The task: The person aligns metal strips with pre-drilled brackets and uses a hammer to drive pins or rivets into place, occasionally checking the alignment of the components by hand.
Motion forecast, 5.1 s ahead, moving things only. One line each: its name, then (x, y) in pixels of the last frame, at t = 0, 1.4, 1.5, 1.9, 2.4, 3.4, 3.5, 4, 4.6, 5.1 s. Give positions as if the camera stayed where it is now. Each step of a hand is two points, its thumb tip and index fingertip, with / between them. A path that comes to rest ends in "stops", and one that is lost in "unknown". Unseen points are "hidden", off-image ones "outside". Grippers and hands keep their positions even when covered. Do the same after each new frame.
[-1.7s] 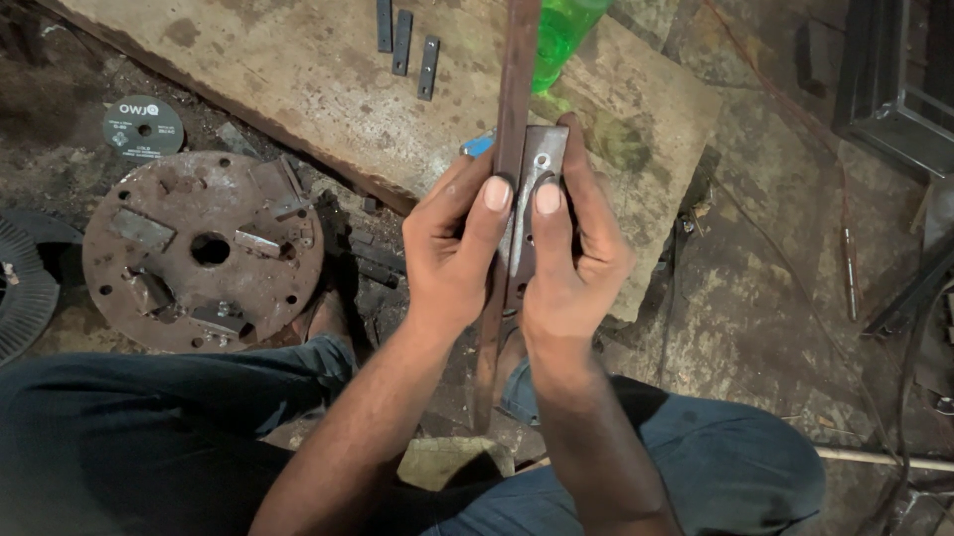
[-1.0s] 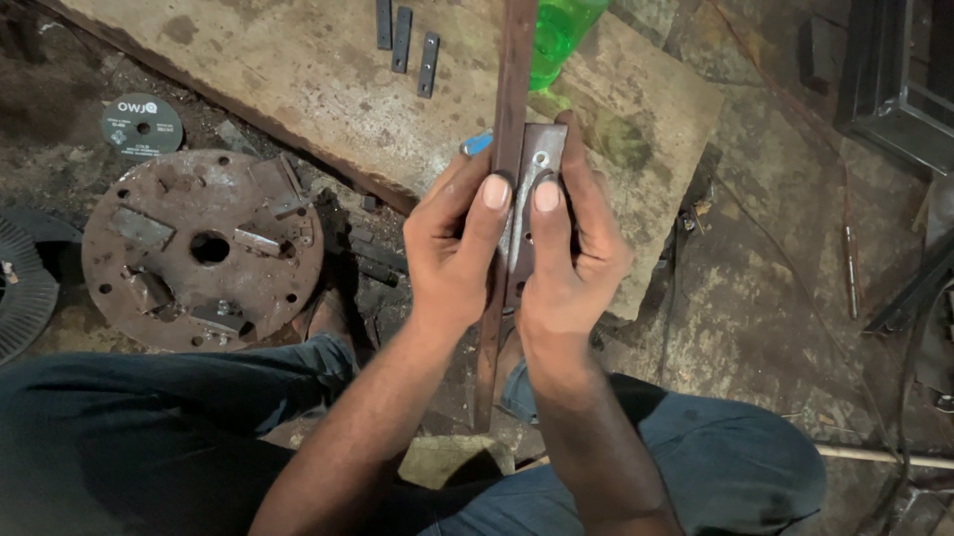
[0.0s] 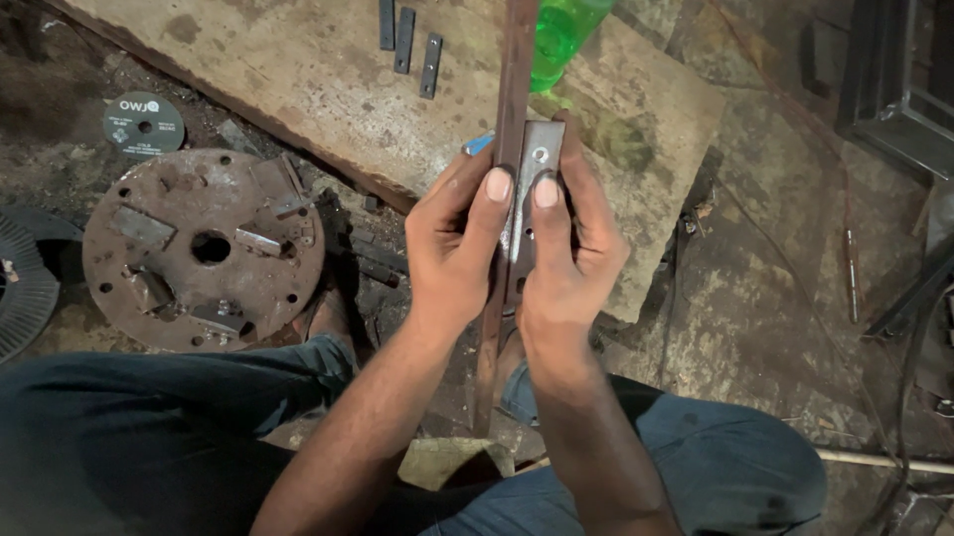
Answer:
long rusty metal bar: (507, 167) (509, 167) (507, 167) (507, 167) (506, 168) (492, 162) (486, 161) (482, 162) (465, 162) (419, 279)
drilled metal strip: (534, 211) (536, 214) (533, 212) (531, 211) (531, 212) (512, 197) (506, 193) (499, 199) (505, 191) (475, 190)
left hand: (499, 182)/(509, 140) (503, 184)/(508, 143) (502, 183)/(506, 142) (500, 182)/(507, 141) (500, 184)/(506, 143) (481, 173)/(483, 124) (475, 172)/(479, 121) (465, 171)/(479, 124) (445, 160)/(462, 136) (421, 281)/(413, 280)
right hand: (547, 189)/(573, 133) (550, 192)/(571, 140) (549, 190)/(570, 138) (547, 189)/(569, 134) (547, 191)/(566, 138) (515, 200)/(525, 149) (506, 202)/(519, 148) (491, 208)/(514, 155) (518, 173)/(503, 153) (489, 191)/(480, 169)

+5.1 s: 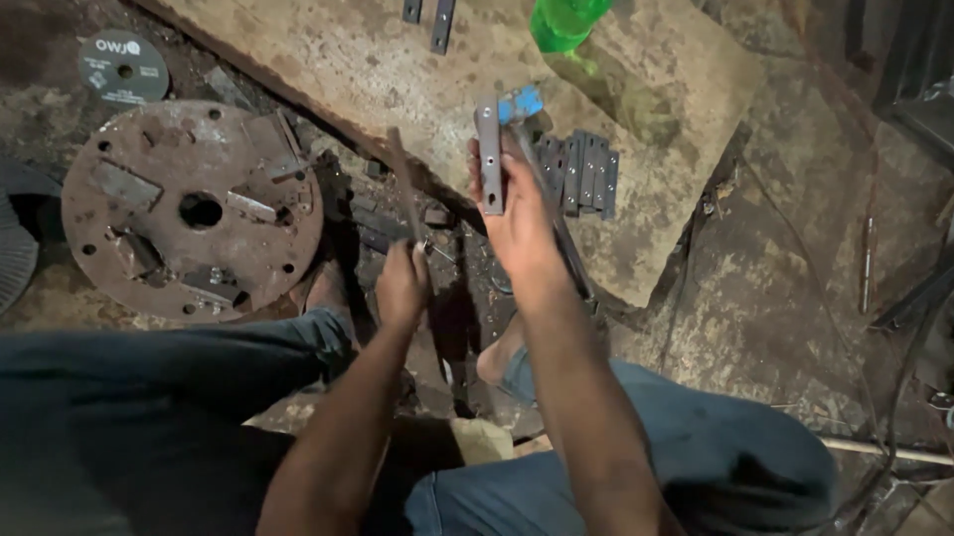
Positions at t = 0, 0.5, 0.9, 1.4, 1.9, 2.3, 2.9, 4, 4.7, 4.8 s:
long rusty metal bar: (417, 246) (409, 274) (418, 283) stops
drilled metal strip: (490, 156) (474, 180) (453, 188) (448, 178) (449, 174) (453, 179) stops
blue-headed hammer: (540, 176) (540, 176) (540, 176) (505, 142) (483, 129) (443, 146) (450, 152) (497, 172) (456, 145) (459, 143)
left hand: (420, 248)/(411, 245) (418, 274)/(402, 285) (444, 197)/(439, 174) (435, 197)/(449, 208) (437, 190)/(437, 203) (443, 191)/(442, 201) (444, 199)/(442, 208) (447, 185)/(464, 192) (453, 194)/(449, 210) (452, 197)/(448, 213)
right hand: (508, 159)/(498, 132) (467, 186)/(475, 169) (463, 195)/(463, 178) (526, 194)/(556, 178) (518, 192)/(532, 198) (486, 207)/(494, 229) (491, 206)/(497, 229) (515, 194)/(508, 230) (475, 188)/(487, 204) (476, 187)/(487, 201)

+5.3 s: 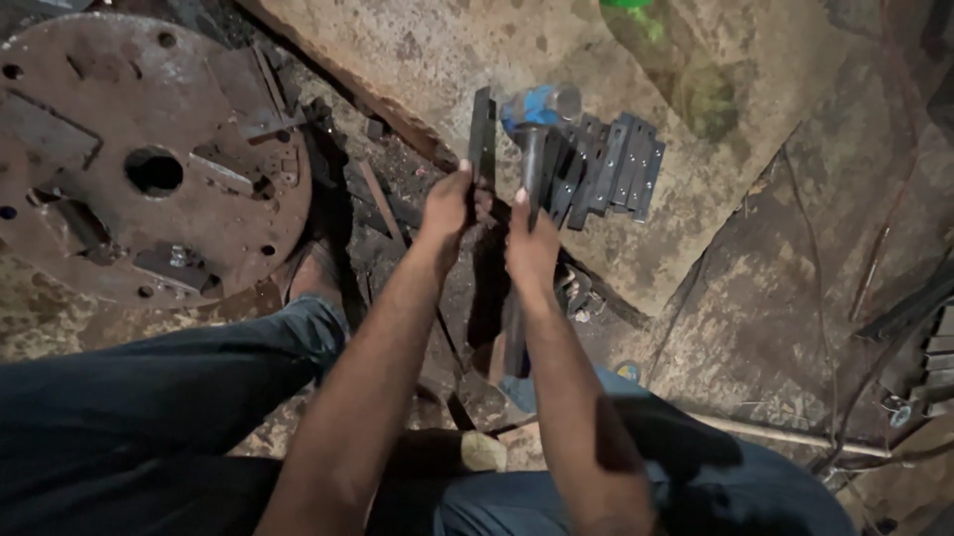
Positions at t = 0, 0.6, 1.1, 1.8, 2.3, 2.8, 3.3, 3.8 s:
drilled metal strip: (479, 137) (487, 133) (483, 117) (474, 142) (476, 131) (474, 138) (517, 177) (486, 168)
blue-headed hammer: (531, 186) (531, 188) (531, 170) (532, 165) (551, 194) (593, 202) (601, 214) (601, 214)
left hand: (466, 165)/(483, 185) (477, 146)/(492, 167) (468, 147)/(452, 155) (462, 175)/(447, 184) (460, 148)/(477, 168) (460, 152)/(474, 171) (511, 167)/(511, 187) (473, 191)/(483, 213)
right hand: (523, 196)/(515, 228) (521, 200)/(516, 208) (514, 194)/(520, 206) (522, 183)/(524, 203) (549, 191)/(532, 228) (573, 212)/(591, 217) (528, 196)/(531, 161) (499, 181)/(502, 169)

